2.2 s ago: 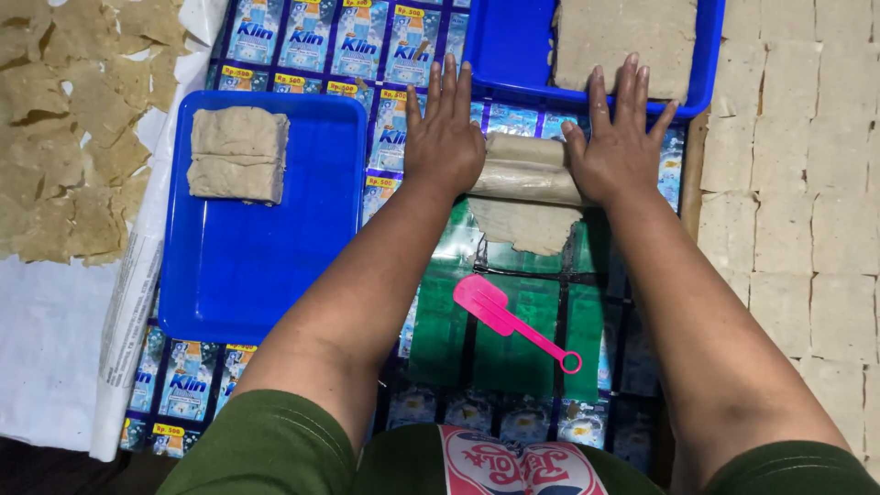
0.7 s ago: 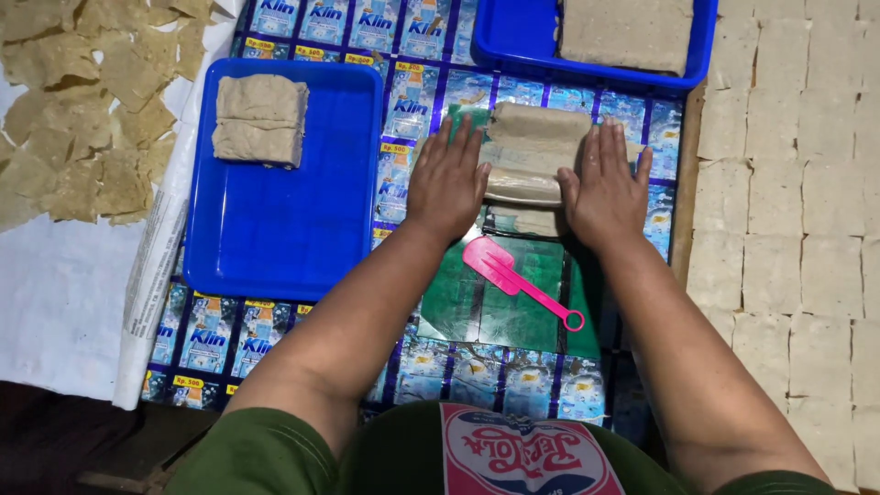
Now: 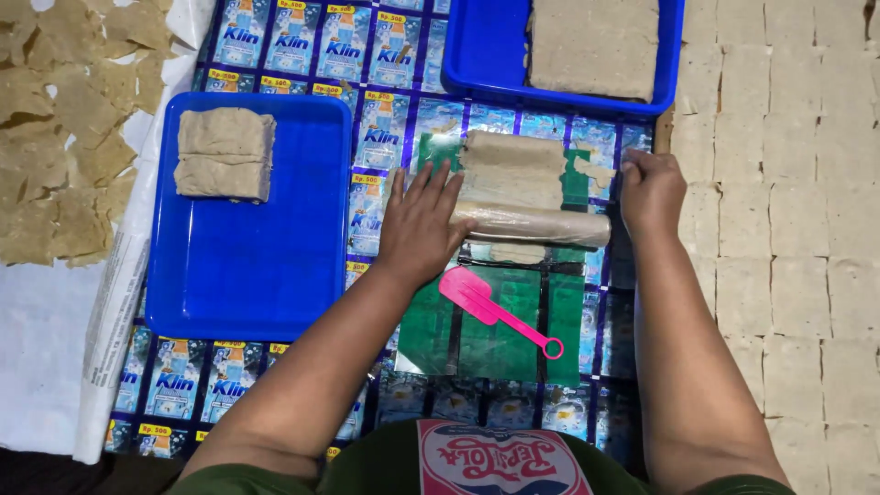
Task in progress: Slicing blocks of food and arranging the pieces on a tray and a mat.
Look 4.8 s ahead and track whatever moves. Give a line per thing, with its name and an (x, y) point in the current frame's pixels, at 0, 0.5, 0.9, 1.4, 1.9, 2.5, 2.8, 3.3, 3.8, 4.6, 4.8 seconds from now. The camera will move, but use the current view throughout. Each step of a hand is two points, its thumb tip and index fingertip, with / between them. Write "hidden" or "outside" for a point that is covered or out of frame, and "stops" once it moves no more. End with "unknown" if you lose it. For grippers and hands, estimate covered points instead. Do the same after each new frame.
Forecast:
plastic-wrapped rolling pin: (509, 223) (457, 171) (446, 175) (495, 252) (502, 238) (500, 243) (495, 258) (500, 237) (508, 189) (498, 235) (496, 259)
left hand: (475, 221)/(460, 171) (429, 242)/(396, 206) (426, 239)/(394, 208) (468, 269)/(463, 226) (470, 204)/(459, 170) (460, 215)/(454, 181) (455, 238)/(448, 202) (460, 208)/(451, 172) (466, 100)/(445, 53) (455, 213)/(447, 176) (449, 254)/(443, 219)
right hand: (635, 162)/(636, 152) (608, 182)/(618, 176) (498, 253)/(500, 249) (542, 248)/(561, 224) (546, 226)/(566, 189) (544, 228)/(567, 188) (537, 249)/(567, 204) (540, 217)/(557, 171) (562, 102)/(585, 66) (541, 221)/(585, 178) (535, 263)/(581, 215)

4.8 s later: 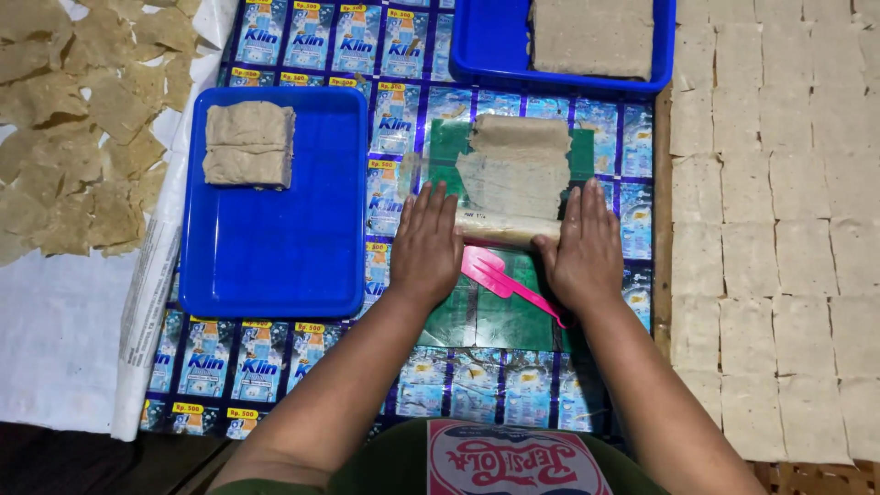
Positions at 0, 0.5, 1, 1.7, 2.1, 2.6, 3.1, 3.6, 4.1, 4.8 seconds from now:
plastic-wrapped rolling pin: (502, 231) (514, 198) (520, 179) (439, 192) (436, 208) (438, 204) (437, 195) (436, 193) (430, 194) (430, 188)
pink plastic spatula: (512, 285) (512, 285) (512, 285) (511, 311) (575, 296) (566, 274) (563, 231) (541, 222) (497, 269) (494, 208)
left hand: (459, 226)/(452, 194) (474, 153)/(462, 113) (487, 125)/(462, 75) (447, 264)/(411, 228) (443, 280)/(431, 244) (444, 278)/(433, 241) (443, 272)/(432, 236) (442, 271)/(430, 236) stops
right hand: (538, 234)/(579, 188) (558, 170)/(573, 127) (561, 132)/(574, 90) (515, 327)/(519, 306) (568, 303)/(582, 301) (560, 284)/(574, 282) (559, 242)/(573, 241) (539, 238)/(553, 235) (493, 286)/(507, 283) (493, 220)/(507, 220)

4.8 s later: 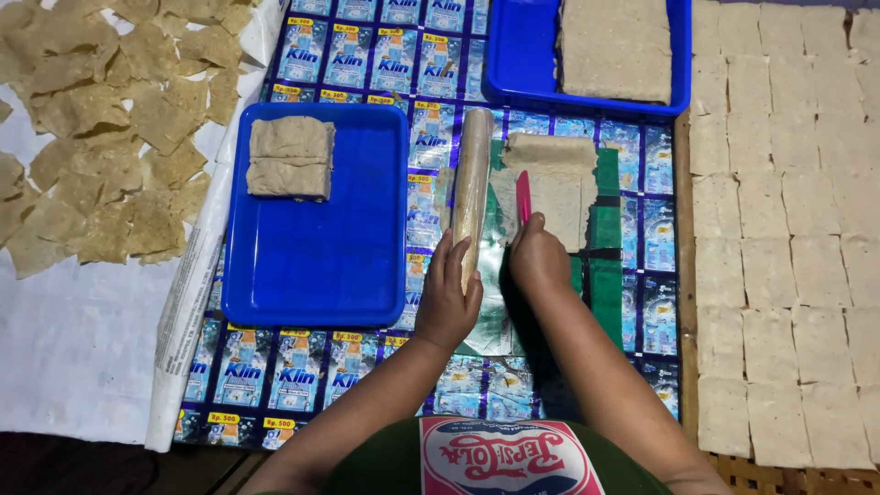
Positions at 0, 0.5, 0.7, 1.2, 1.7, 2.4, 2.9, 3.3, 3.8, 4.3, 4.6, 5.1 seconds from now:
pink plastic spatula: (525, 216) (637, 225) (664, 229) (652, 212) (613, 201) (616, 220) (633, 247) (590, 241) (592, 250) (623, 252) (598, 266) (649, 290)
right hand: (523, 227)/(536, 227) (631, 227)/(640, 205) (658, 232)/(665, 225) (656, 212)/(649, 210) (612, 207)/(607, 204) (618, 226)/(611, 219) (632, 251)/(629, 246) (589, 248)/(583, 243) (587, 262)/(581, 252) (622, 257)/(620, 251) (596, 274)/(589, 265) (637, 286)/(636, 277)

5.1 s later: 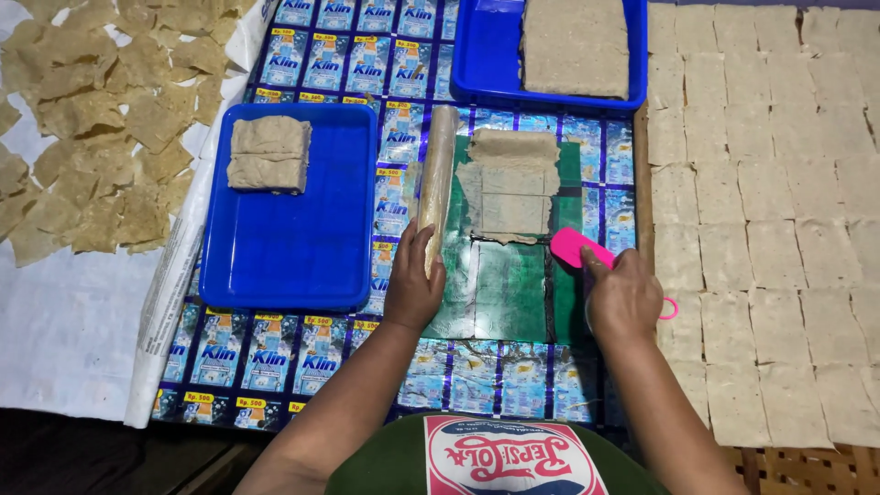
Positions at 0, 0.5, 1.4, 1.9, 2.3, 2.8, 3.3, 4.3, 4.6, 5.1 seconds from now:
pink plastic spatula: (605, 267) (595, 227) (573, 232) (606, 261) (588, 218) (593, 230) (617, 219) stops
thin dough square: (512, 214) (512, 214) (512, 214) (512, 214) (531, 210) (488, 205) (556, 251) outside outside outside
left hand: (438, 260)/(429, 227) (437, 259)/(429, 227) (438, 258)/(430, 225) (453, 240)/(455, 221) (547, 234)/(518, 195) (486, 187)/(483, 184) (541, 233)/(548, 230) outside/(858, 494) outside/(845, 494) outside/(847, 494)
right hand: (593, 262)/(593, 255) (596, 239)/(593, 218) (571, 235)/(580, 233) (604, 265)/(589, 246) (558, 212)/(579, 220) (583, 247)/(577, 217) (611, 243)/(569, 234) outside outside outside

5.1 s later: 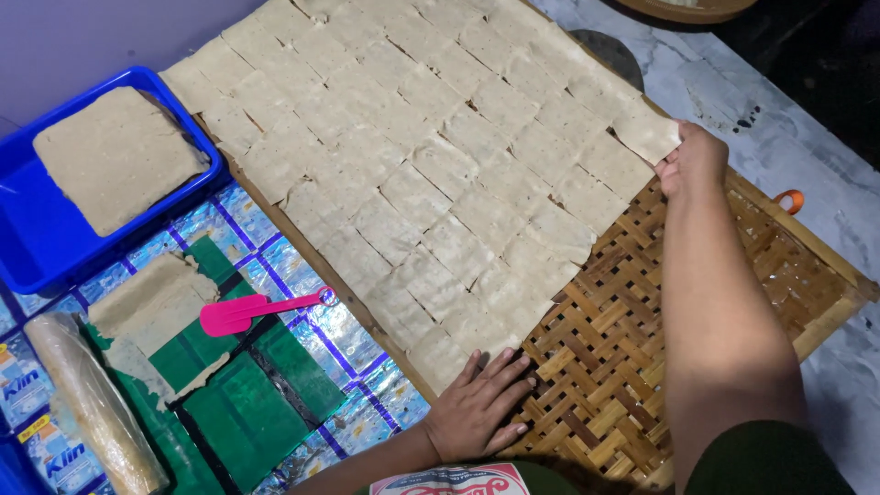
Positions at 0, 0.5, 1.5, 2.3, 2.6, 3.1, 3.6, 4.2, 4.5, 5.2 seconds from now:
pink plastic spatula: (261, 309) (261, 309) (261, 309) (259, 320) (231, 320) (195, 286) (192, 296) (219, 280) (191, 308) (97, 371)
thin dough square: (648, 135) (646, 136) (625, 143) hidden hidden hidden hidden hidden hidden hidden
left hand: (521, 428)/(528, 381) (520, 428)/(527, 382) (469, 407)/(483, 380) (211, 414)/(164, 394) (206, 412)/(160, 391) (196, 415)/(148, 396) (193, 414)/(147, 396) (192, 411)/(146, 394) (189, 412)/(136, 399) (177, 415)/(123, 400)
right hand: (683, 121)/(674, 120) (679, 128)/(673, 125) (477, 292)/(469, 275) (273, 318)/(298, 311) (258, 320)/(254, 300) (226, 285)/(218, 269) (231, 295)/(222, 270) (256, 271)/(251, 256) (259, 296)/(238, 279) (194, 344)/(163, 342)

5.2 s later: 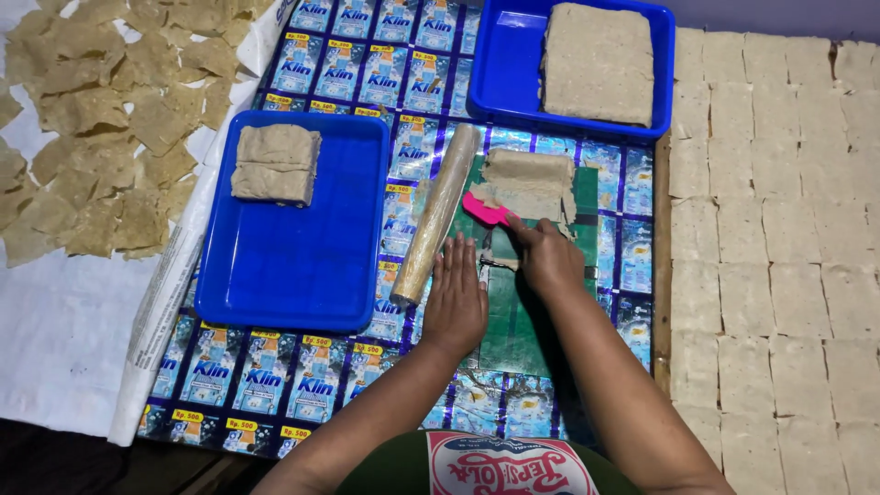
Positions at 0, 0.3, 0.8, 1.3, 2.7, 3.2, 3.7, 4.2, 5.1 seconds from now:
plastic-wrapped rolling pin: (436, 213) (436, 213) (436, 213) (436, 213) (514, 201) (509, 205) stops
pink plastic spatula: (507, 220) (563, 224) (444, 337) stops
rolled dough sheet: (528, 186) (528, 186) (526, 188) (517, 183) (518, 212) stops
left hand: (482, 283)/(466, 241) (480, 277)/(477, 235) (487, 174)/(499, 141) (498, 174)/(498, 145) (503, 219)/(494, 179) (481, 178)/(473, 179) (471, 177)/(462, 180) (475, 169)/(472, 128) (483, 180)/(472, 149)
right hand: (526, 242)/(508, 220) (571, 231)/(571, 218) (558, 209)/(555, 194) (541, 180)/(541, 153) (558, 171)/(565, 181) (554, 181)/(557, 187) (551, 179)/(555, 195) (562, 180)/(557, 152) (547, 187)/(565, 181)

